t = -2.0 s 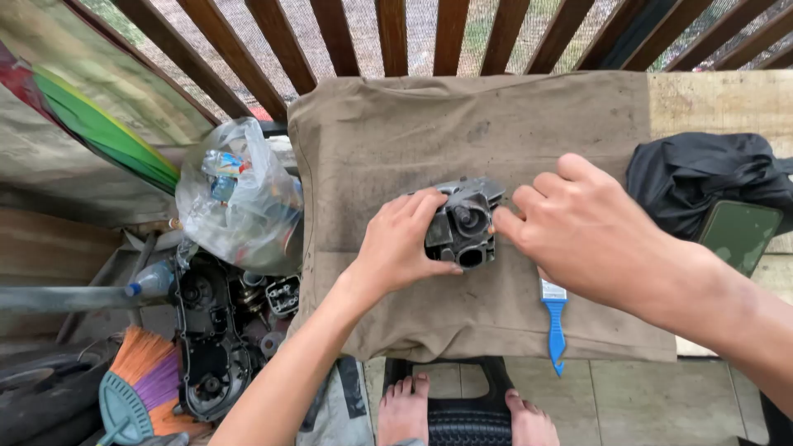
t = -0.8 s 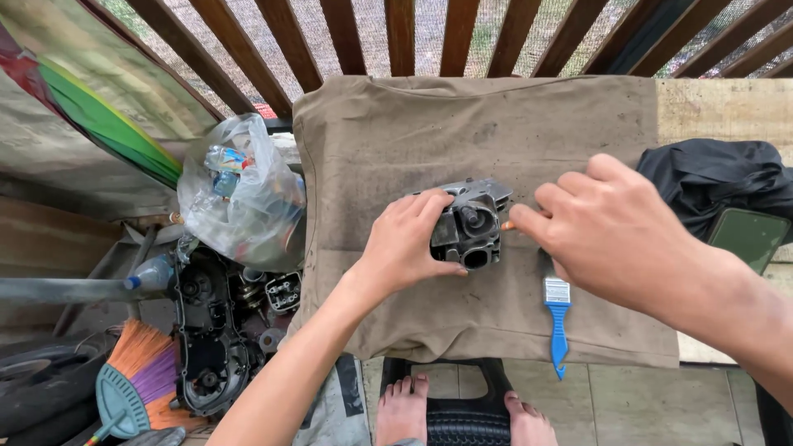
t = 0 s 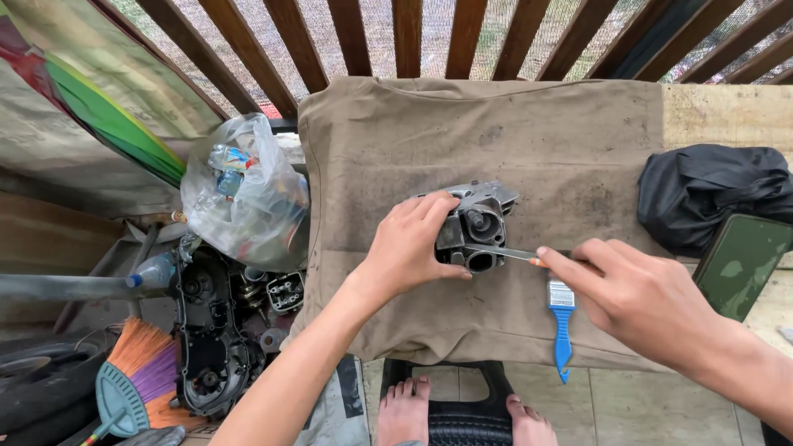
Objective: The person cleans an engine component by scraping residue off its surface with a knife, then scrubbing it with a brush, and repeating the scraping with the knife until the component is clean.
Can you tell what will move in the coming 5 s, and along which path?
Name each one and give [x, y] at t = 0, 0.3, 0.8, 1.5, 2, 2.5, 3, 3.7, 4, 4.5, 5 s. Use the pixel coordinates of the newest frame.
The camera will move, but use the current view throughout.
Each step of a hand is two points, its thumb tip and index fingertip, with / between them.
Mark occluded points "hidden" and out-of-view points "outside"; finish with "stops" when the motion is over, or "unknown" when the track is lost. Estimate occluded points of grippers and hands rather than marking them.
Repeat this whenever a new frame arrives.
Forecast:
knife with orange handle: [511, 254] [509, 261] [503, 253] [502, 249] [502, 257] [506, 255] [511, 257] [506, 260] [512, 252] [510, 261] [504, 272]
left hand: [465, 276]/[455, 205] [465, 279]/[455, 204] [470, 267]/[457, 202] [468, 257]/[455, 201] [446, 266]/[455, 201] stops
right hand: [586, 287]/[540, 251] [584, 285]/[533, 255] [575, 267]/[527, 247] [569, 270]/[522, 245] [566, 279]/[532, 252] [572, 279]/[534, 254] [562, 287]/[539, 258] [559, 292]/[535, 263] [581, 276]/[544, 253] [570, 294]/[539, 265] [576, 324]/[537, 274]

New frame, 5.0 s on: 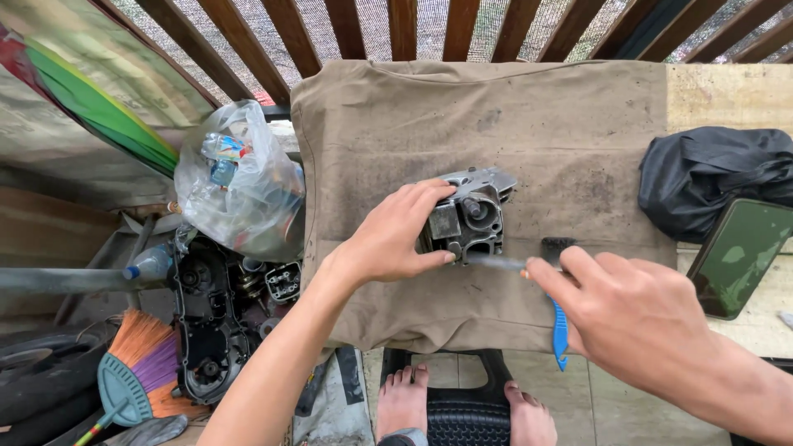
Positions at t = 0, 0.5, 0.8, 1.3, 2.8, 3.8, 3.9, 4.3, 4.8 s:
knife with orange handle: [503, 263] [501, 258] [504, 258] [508, 249] [500, 261] [495, 248] [500, 251] [497, 251] [493, 248]
left hand: [447, 258]/[450, 188] [448, 258]/[451, 187] [448, 258]/[451, 188] [448, 258]/[451, 187] [449, 260]/[454, 188] [447, 260]/[452, 189] [447, 261]/[452, 191] [465, 269]/[452, 190] [462, 247]/[449, 189]
right hand: [577, 315]/[538, 265] [567, 323]/[535, 259] [573, 316]/[540, 259] [578, 290]/[539, 249] [540, 302]/[518, 266] [538, 277]/[513, 247] [544, 282]/[519, 248] [554, 285]/[516, 247] [549, 275]/[514, 249]

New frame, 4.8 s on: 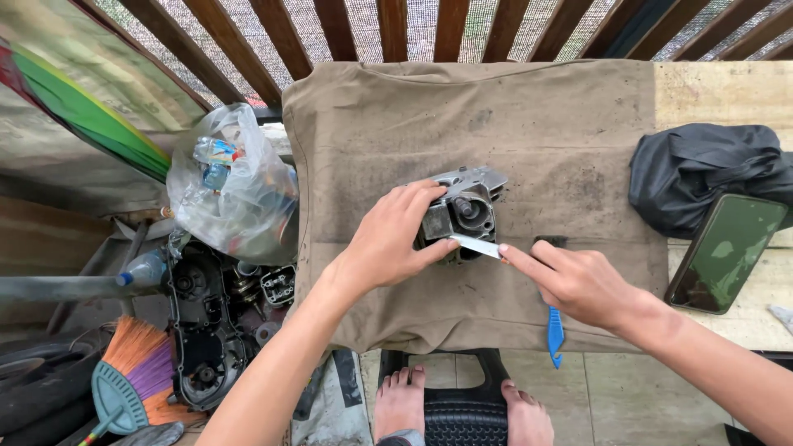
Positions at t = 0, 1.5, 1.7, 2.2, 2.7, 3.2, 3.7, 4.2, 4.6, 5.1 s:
knife with orange handle: [484, 248] [489, 272] [486, 277] [499, 268] [490, 268] [492, 269] [490, 267] [496, 266] [490, 252] [505, 257]
left hand: [453, 247]/[439, 190] [449, 263]/[443, 192] [446, 264]/[444, 191] [456, 254]/[442, 193] [453, 257]/[443, 193] [455, 257]/[440, 192] [452, 275]/[441, 193] [449, 270]/[442, 190] stops
right hand: [541, 273]/[505, 248] [544, 317]/[514, 275] [539, 317]/[510, 278] [541, 305]/[519, 269] [552, 328]/[514, 273] [551, 330]/[515, 275] [556, 334]/[513, 272] [544, 311]/[521, 269] [554, 286]/[520, 254] [546, 265]/[519, 255]

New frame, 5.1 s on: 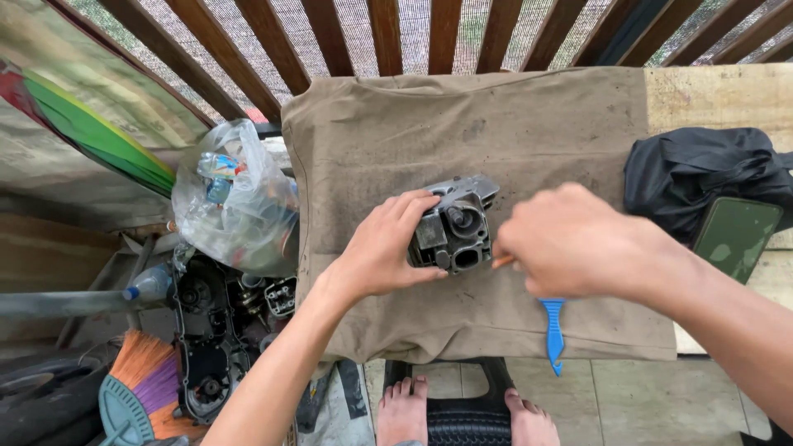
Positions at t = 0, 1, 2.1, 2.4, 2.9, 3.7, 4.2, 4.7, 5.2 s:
knife with orange handle: [499, 261] [487, 243] [480, 253] [475, 259] [490, 268] [491, 268] [493, 264] [501, 253] [495, 252]
left hand: [440, 276]/[437, 198] [448, 262]/[436, 198] [435, 279]/[437, 197] stops
right hand: [539, 268]/[513, 259] [553, 253]/[507, 231] [548, 296]/[499, 250] [538, 320]/[502, 264] [540, 318]/[513, 266] [551, 323]/[514, 265] [552, 309]/[517, 258] [554, 284]/[540, 253] [523, 273]/[537, 258]

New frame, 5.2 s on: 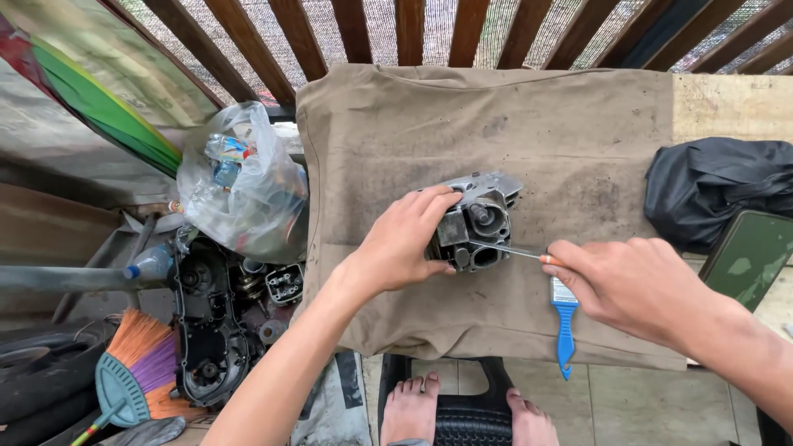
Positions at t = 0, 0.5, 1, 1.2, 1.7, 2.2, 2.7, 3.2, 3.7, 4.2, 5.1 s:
knife with orange handle: [517, 253] [521, 259] [520, 264] [522, 266] [524, 221] [516, 228] [522, 237] [525, 259] [518, 260] [510, 265] [516, 249]
right hand: [546, 276]/[560, 261] [563, 282]/[568, 264] [560, 289]/[569, 274] [558, 287]/[570, 278] [556, 230]/[558, 212] [566, 240]/[554, 226] [569, 252]/[543, 229] [609, 319]/[568, 264] [576, 312]/[560, 273] [568, 312]/[556, 293] [546, 268]/[543, 250]

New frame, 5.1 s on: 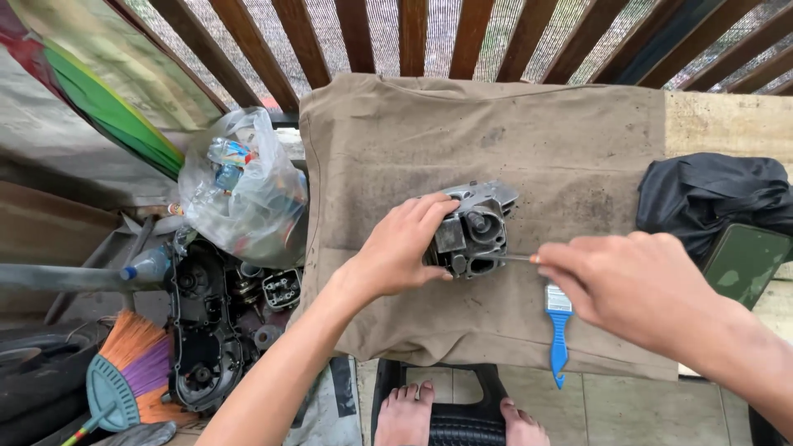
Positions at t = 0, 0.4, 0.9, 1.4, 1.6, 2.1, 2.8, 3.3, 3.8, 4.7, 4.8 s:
knife with orange handle: [512, 258] [514, 254] [527, 252] [532, 257] [533, 262] [529, 266] [527, 259] [527, 259] [535, 251] [525, 259] [529, 256]
right hand: [540, 277]/[538, 259] [537, 277]/[540, 257] [556, 303]/[558, 281] [566, 296]/[580, 276] [575, 298]/[588, 282] [580, 299]/[576, 271] [556, 288]/[579, 286] [579, 297]/[582, 285] [570, 266]/[576, 260] [568, 301]/[575, 279] [559, 282]/[580, 276]

